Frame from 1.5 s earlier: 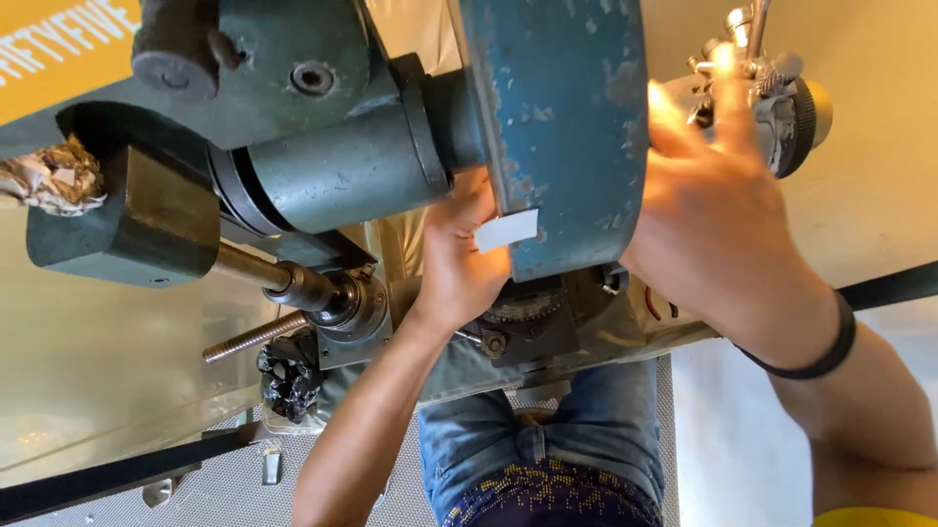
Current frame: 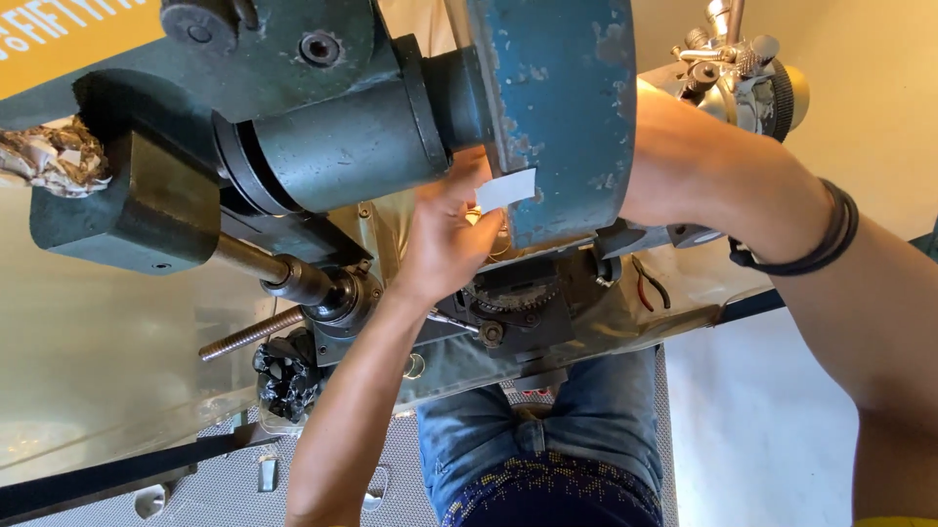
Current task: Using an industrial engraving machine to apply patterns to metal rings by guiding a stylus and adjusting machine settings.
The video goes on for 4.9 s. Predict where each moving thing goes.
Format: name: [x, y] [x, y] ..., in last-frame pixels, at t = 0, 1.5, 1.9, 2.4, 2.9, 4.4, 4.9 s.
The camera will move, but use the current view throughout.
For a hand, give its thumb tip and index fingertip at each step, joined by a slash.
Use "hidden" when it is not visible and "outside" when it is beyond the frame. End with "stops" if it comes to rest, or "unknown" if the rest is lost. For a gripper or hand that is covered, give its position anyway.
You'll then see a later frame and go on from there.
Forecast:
left hand: [499, 208]/[525, 175] [479, 205]/[506, 182] [516, 207]/[505, 166] [506, 209]/[489, 157] [473, 236]/[448, 188] [534, 213]/[516, 156] [491, 197]/[516, 166]
right hand: [570, 172]/[596, 191] [552, 182]/[562, 175] [543, 188]/[551, 178] [549, 163]/[564, 169] [556, 164]/[563, 171] [554, 187]/[545, 182] [552, 187]/[572, 187]

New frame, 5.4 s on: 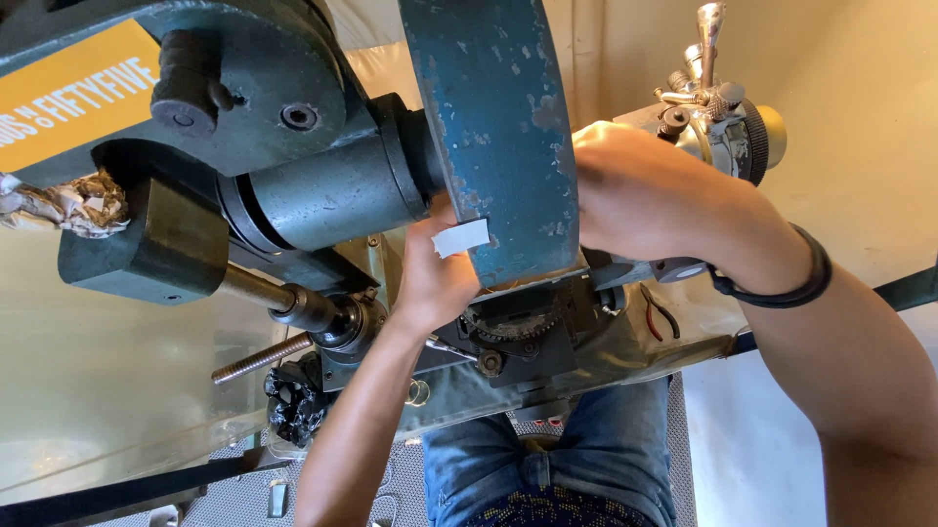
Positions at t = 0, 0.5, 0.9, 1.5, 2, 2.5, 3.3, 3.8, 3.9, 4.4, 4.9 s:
left hand: [500, 236]/[506, 206] [469, 245]/[492, 243] [515, 240]/[517, 211] [470, 247]/[505, 229] [477, 247]/[508, 225] [482, 245]/[506, 221] [465, 239]/[491, 230] [487, 235]/[514, 217] [495, 234]/[513, 207] [519, 239]/[515, 198] [473, 246]/[502, 240]
right hand: [538, 213]/[554, 216] [768, 105]/[794, 45] [805, 121]/[758, 83] [783, 120]/[746, 93] [795, 105]/[742, 101] [759, 85]/[779, 136] [790, 98]/[740, 105] stops

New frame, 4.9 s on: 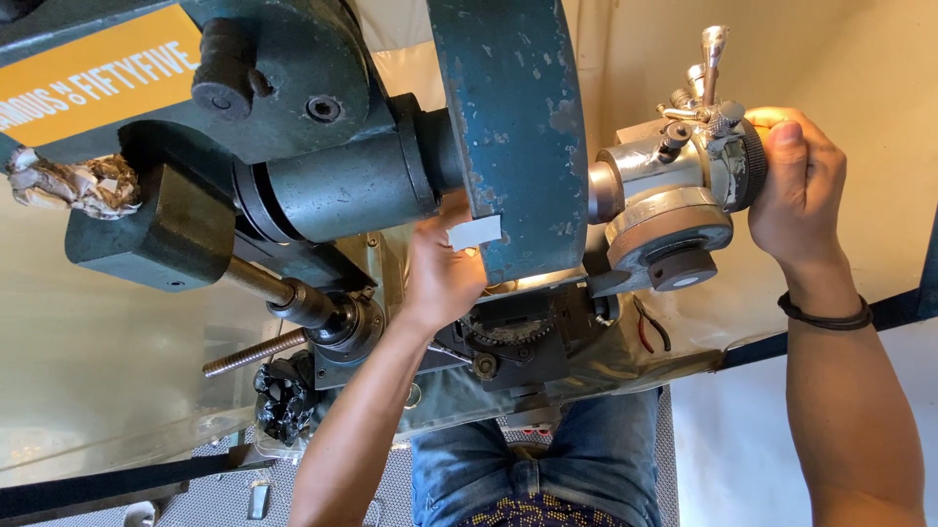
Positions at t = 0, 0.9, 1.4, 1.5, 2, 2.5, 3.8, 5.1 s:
left hand: [476, 249]/[505, 244] [479, 249]/[508, 238] [487, 244]/[512, 236] [480, 250]/[505, 238] [489, 243]/[473, 215] [487, 237]/[482, 215] [492, 243]/[496, 210] [478, 266]/[482, 236]
right hand: [787, 124]/[739, 126] [789, 124]/[740, 126] [776, 89]/[782, 173] [781, 98]/[763, 173] [710, 74]/[713, 93] [699, 71]/[704, 91] [796, 167]/[748, 122] [777, 167]/[755, 112]

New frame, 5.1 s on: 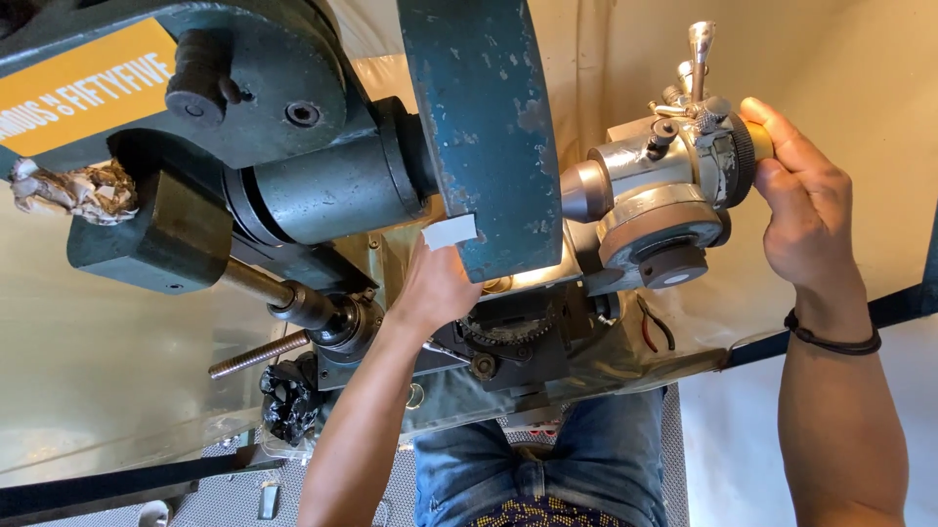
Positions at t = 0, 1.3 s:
left hand: [475, 266]/[479, 235] [506, 252]/[501, 223]
right hand: [770, 161]/[748, 106] [773, 117]/[742, 131]

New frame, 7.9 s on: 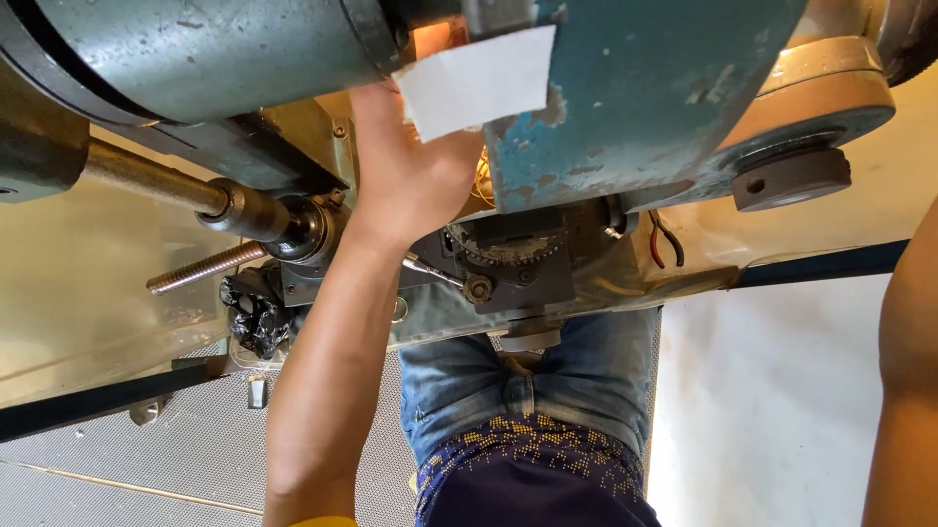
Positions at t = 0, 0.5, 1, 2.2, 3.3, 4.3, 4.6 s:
knurled metal lever handle: [205, 268] [205, 268] [205, 268] [205, 268] [210, 310] [232, 324] [236, 325]
left hand: [487, 89]/[502, 72] [476, 96]/[499, 71] [326, 259]/[330, 233] [294, 294]/[230, 238] [313, 281]/[261, 316] [322, 274]/[273, 312] [323, 276]/[268, 299]

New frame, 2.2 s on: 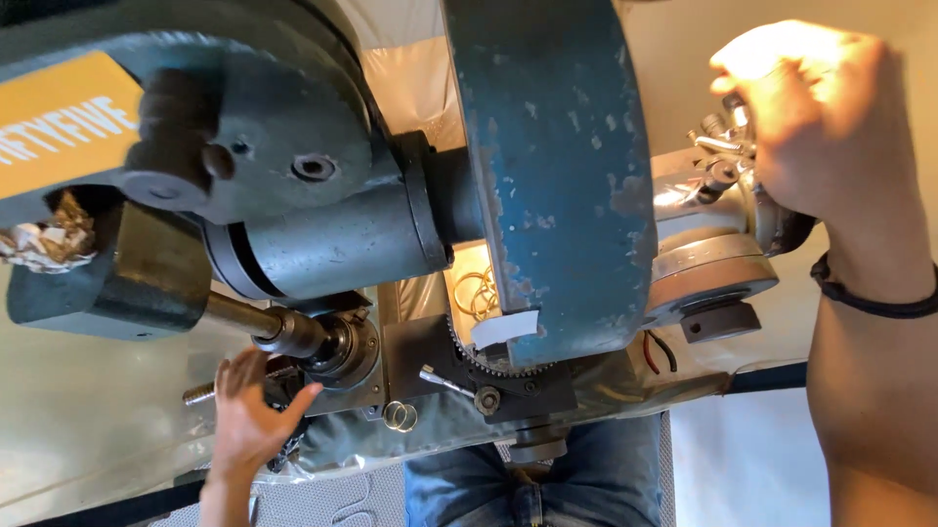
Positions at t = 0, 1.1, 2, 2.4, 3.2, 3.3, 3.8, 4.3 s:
knurled metal lever handle: [214, 389] [252, 410] [271, 423] [274, 424] [263, 417] [264, 416] [275, 424] [266, 422]
left hand: [314, 394]/[263, 342] [331, 381]/[279, 417] [340, 376]/[291, 413] [341, 377]/[287, 400] [335, 381]/[287, 424] [336, 379]/[290, 423] [342, 378]/[278, 386] [339, 380]/[290, 420]
right hand: [762, 70]/[723, 93] [748, 56]/[750, 103] [748, 58]/[744, 104] [746, 60]/[739, 105] [756, 62]/[738, 104] stops

